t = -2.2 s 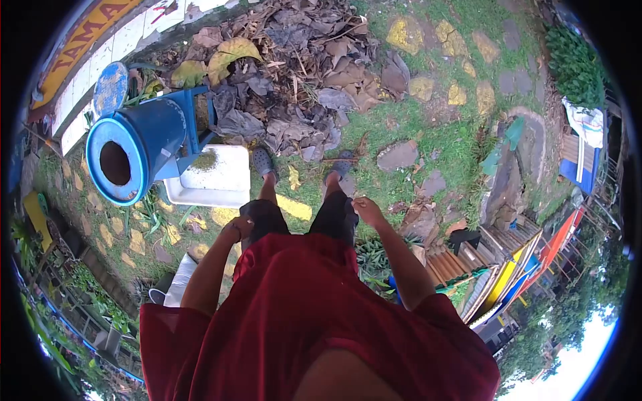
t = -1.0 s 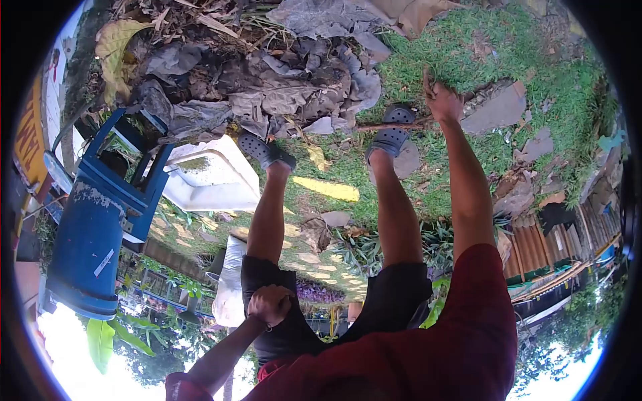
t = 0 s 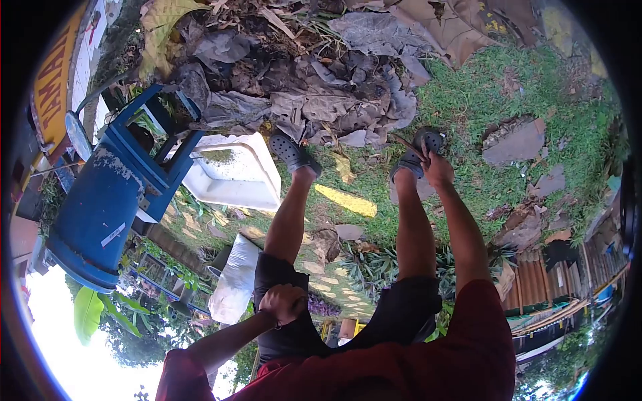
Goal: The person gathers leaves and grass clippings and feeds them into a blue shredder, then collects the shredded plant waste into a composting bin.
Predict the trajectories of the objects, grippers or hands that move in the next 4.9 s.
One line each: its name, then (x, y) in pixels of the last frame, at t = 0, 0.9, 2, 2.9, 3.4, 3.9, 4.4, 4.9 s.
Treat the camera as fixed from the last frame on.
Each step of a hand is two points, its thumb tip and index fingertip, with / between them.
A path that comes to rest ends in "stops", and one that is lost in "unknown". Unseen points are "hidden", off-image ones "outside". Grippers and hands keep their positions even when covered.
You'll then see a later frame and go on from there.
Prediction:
thin brown stick: (409, 145) (416, 153) (466, 168) hidden hidden hidden hidden hidden
bunch of dry brown leaves: (443, 27) (443, 27) (420, 4) (398, 100) (400, 56) (355, 58) (395, 84) (403, 59)
right hand: (422, 164)/(431, 158) (410, 158)/(416, 144) (424, 25)/outside (409, 117)/(406, 78) (383, 90)/(396, 53) (370, 58)/(352, 16) (403, 106)/(417, 70) (404, 68)/(411, 52)

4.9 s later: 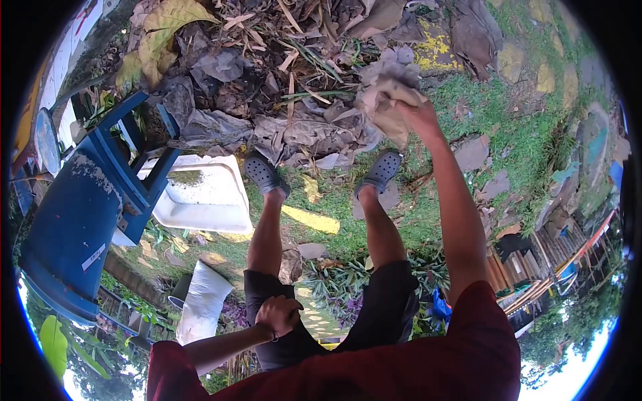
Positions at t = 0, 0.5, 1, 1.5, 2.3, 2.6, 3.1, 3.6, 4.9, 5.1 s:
bunch of dry brown leaves: (389, 97) (382, 83) (298, 137) hidden (57, 273) (55, 246) (60, 278) (57, 268) (62, 265) (56, 291)
left hand: (296, 312)/(298, 309) (300, 311)/(301, 309) (288, 312)/(292, 305) (147, 334)/(149, 325) (61, 320)/(58, 306) (59, 304)/(52, 289) (83, 340)/(80, 331) (54, 316)/(51, 306) (52, 307)/(49, 299) unknown
right hand: (391, 105)/(395, 91) (379, 78)/(379, 77) (232, 174)/(229, 163) unknown

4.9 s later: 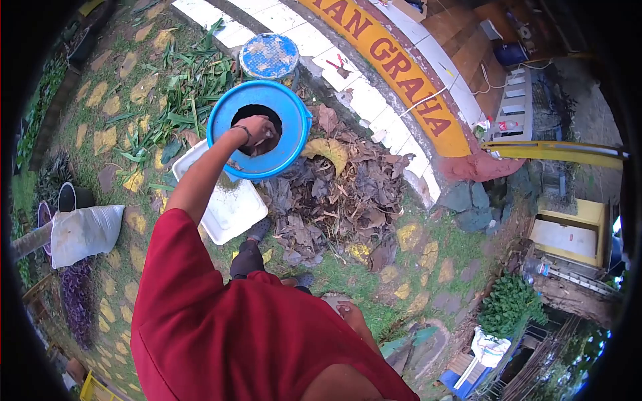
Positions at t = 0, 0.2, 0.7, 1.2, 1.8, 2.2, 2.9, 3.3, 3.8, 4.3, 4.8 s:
bunch of dry brown leaves: (263, 136) (257, 129) (254, 126) (262, 134) (262, 134) (262, 134) (262, 134) (262, 134) (262, 134) hidden hidden
left hand: (267, 133)/(271, 131) (252, 114)/(259, 110) (271, 142)/(276, 134) (278, 251)/(282, 245) (222, 245)/(220, 244) (227, 254)/(225, 253) (247, 247)/(243, 245) (308, 298)/(307, 294) (234, 240)/(233, 238) (237, 292)/(232, 289) (193, 322)/(192, 319)
right hand: (338, 306)/(339, 302) (341, 306)/(342, 302) (345, 299)/(345, 296) (336, 299)/(336, 294) (335, 290)/(339, 283) (340, 317)/(342, 313) (326, 321)/(326, 318) (352, 317)/(353, 316) (314, 309)/(315, 305) (336, 321)/(339, 318) (295, 318)/(297, 316)

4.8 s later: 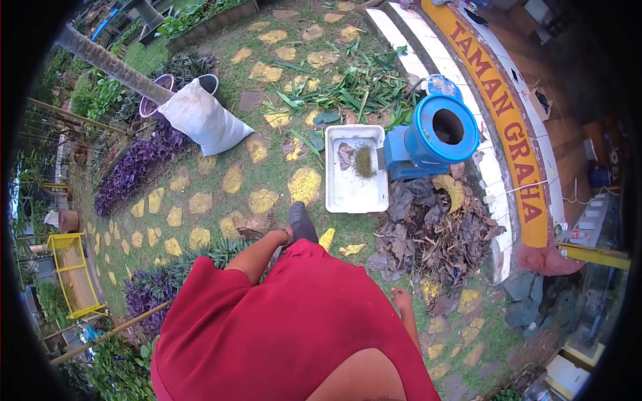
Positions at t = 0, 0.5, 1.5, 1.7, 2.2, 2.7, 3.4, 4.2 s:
left hand: (292, 239)/(289, 238) (211, 186)/(211, 186) (251, 78)/(252, 82) (261, 65)/(261, 68) (255, 37)/(255, 39) (288, 36)/(287, 40) (322, 24)/(323, 26) (355, 18)/(354, 22)
right hand: (390, 289)/(391, 290) (316, 187)/(321, 188) (339, 103)/(342, 109) (330, 94)/(333, 100) (303, 66)/(306, 72) (321, 73)/(321, 77) (341, 66)/(339, 73) (366, 24)/(367, 30)

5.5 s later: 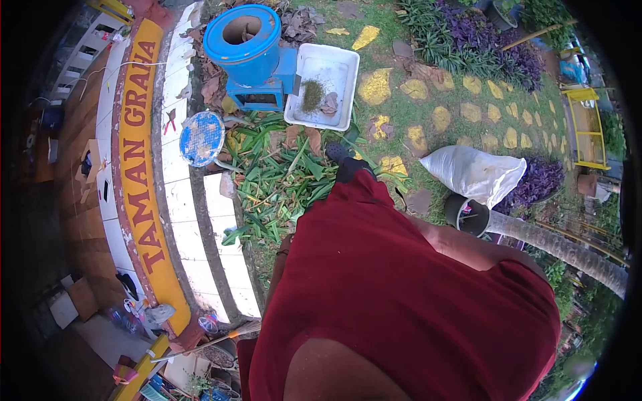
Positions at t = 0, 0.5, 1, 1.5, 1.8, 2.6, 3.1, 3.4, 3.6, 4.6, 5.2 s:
left hand: (287, 242)/(285, 240) (274, 245)/(274, 244) (283, 228)/(284, 225) (264, 246)/(264, 242) (267, 260)/(268, 258) (332, 282)/(331, 279) (259, 247)/(262, 245) (301, 252)/(305, 254) (296, 240)/(299, 240) (225, 198)/(229, 198) (264, 194)/(268, 194)
right hand: (396, 208)/(375, 232) (395, 226)/(379, 236) (395, 236)/(380, 243) (372, 237)/(359, 245) (352, 231)/(342, 241) (248, 212)/(253, 222) (274, 170)/(276, 182) (262, 114)/(264, 127) (252, 96)/(255, 110) (286, 111)/(286, 110) (252, 129)/(254, 123)

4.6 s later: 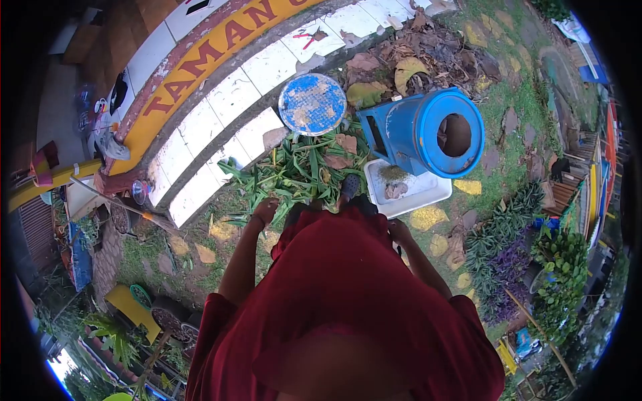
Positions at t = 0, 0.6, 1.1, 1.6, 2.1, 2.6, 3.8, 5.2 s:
bunch of long green leaves: (341, 152) (341, 152) (344, 161) (319, 169) (316, 161) (351, 150) (483, 138) (455, 141)
left hand: (276, 204)/(277, 202) (296, 218)/(297, 218) (295, 224)/(296, 224) (303, 163)/(299, 146) (328, 174)/(331, 170) (363, 159)/(366, 152) (454, 138)/(468, 127) (330, 264)/(329, 257)
right hand: (383, 229)/(383, 225) (346, 154)/(352, 151) (345, 148)/(347, 145) (332, 173)/(330, 167) (333, 162)/(330, 154) (371, 171)/(377, 145) (470, 150)/(485, 141) (391, 293)/(392, 288)

